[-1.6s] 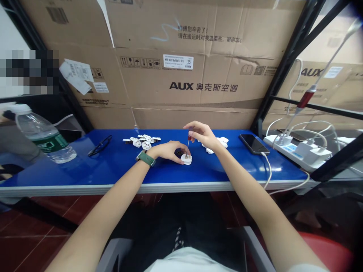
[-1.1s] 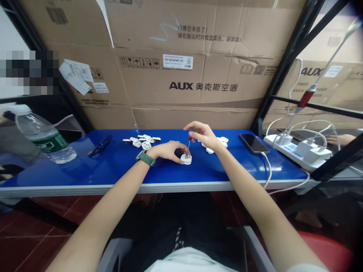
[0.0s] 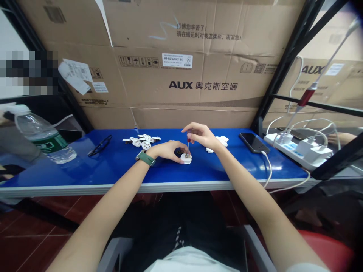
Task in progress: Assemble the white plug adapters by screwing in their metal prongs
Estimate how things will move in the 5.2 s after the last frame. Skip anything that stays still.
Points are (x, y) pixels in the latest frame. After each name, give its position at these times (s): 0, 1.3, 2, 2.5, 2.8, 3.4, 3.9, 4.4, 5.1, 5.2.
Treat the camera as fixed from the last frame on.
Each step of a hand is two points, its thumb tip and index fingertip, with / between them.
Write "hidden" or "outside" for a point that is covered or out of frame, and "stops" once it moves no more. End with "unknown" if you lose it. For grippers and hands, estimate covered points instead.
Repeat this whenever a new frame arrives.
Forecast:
right hand: (187, 136)/(183, 134) (188, 134)/(184, 131) (189, 131)/(187, 128) (191, 130)/(188, 128) (192, 130)/(188, 127) (191, 132)/(187, 129) stops

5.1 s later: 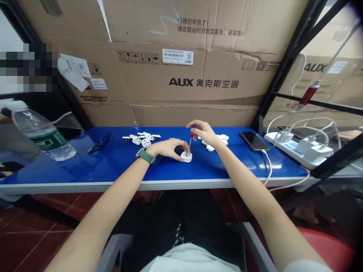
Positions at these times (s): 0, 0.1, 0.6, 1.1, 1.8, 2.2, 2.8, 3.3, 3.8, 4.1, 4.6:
red-handled screwdriver: (191, 138) (191, 138) (191, 138) (190, 137) (189, 138) (189, 138) (193, 131) stops
right hand: (192, 131)/(187, 129) (192, 131)/(187, 128) (192, 131)/(187, 128) (192, 131)/(187, 128) (190, 132)/(185, 129) (191, 131)/(186, 128) (197, 124)/(193, 121) stops

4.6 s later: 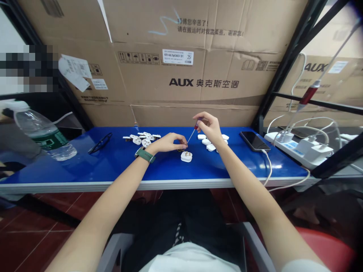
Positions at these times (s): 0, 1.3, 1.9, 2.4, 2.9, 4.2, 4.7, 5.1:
red-handled screwdriver: (195, 129) (194, 128) (192, 129) (192, 129) (193, 130) (188, 140) stops
left hand: (188, 148)/(186, 148) (188, 143)/(187, 144) (188, 143)/(188, 144) (188, 146)/(189, 146) (187, 152)/(192, 145) (185, 162)/(189, 154) stops
right hand: (199, 123)/(194, 120) (199, 121)/(195, 120) (195, 123)/(191, 119) (193, 124)/(194, 116) (194, 122)/(193, 116) (185, 134)/(184, 129) stops

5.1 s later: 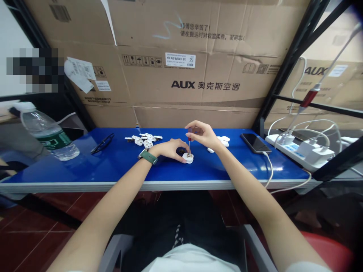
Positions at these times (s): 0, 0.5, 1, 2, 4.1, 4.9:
white plug adapter: (188, 158) (188, 158) (188, 158) (188, 157) (179, 143) (179, 143)
left hand: (187, 163)/(190, 156) (187, 163)/(190, 155) (187, 163)/(190, 156) (187, 163)/(190, 156) (181, 140)/(177, 140) (162, 138)/(160, 138)
right hand: (188, 135)/(186, 130) (188, 135)/(186, 130) (188, 137)/(187, 133) (187, 136)/(185, 134) (200, 126)/(196, 123) (201, 140)/(201, 137)

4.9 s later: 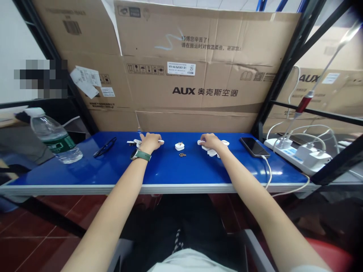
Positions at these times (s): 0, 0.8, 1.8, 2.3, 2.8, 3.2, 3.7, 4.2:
white plug base with metal prongs: hidden (174, 132) (183, 141) (184, 140) (185, 137) (186, 146) (184, 164) (184, 164)
white plug cover: (201, 142) (198, 128) (184, 138) (184, 137) (185, 136) (186, 149) (183, 168) (183, 168)
left hand: (163, 142)/(161, 142) (178, 135)/(175, 130) (187, 146)/(185, 134) (187, 142)/(185, 135) (186, 138)/(185, 136) (187, 145)/(185, 145) (185, 163)/(183, 162) (180, 167)/(188, 162)
right hand: (201, 143)/(201, 141) (201, 124)/(199, 131) (186, 142)/(186, 138) (186, 143)/(184, 138) (189, 140)/(185, 137) (189, 145)/(186, 142) (187, 156)/(186, 155) (187, 155)/(184, 157)

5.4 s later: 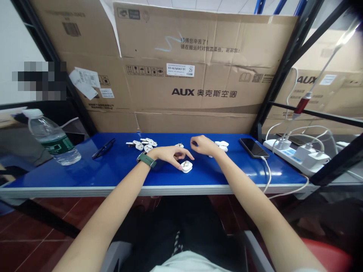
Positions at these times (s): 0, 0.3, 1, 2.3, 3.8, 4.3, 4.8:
left hand: (183, 171)/(193, 161) (184, 170)/(190, 162) (182, 170)/(186, 159) (185, 169)/(188, 157) (185, 169)/(187, 158) stops
right hand: (193, 146)/(192, 148) (187, 143)/(189, 146) (188, 161)/(186, 158) stops

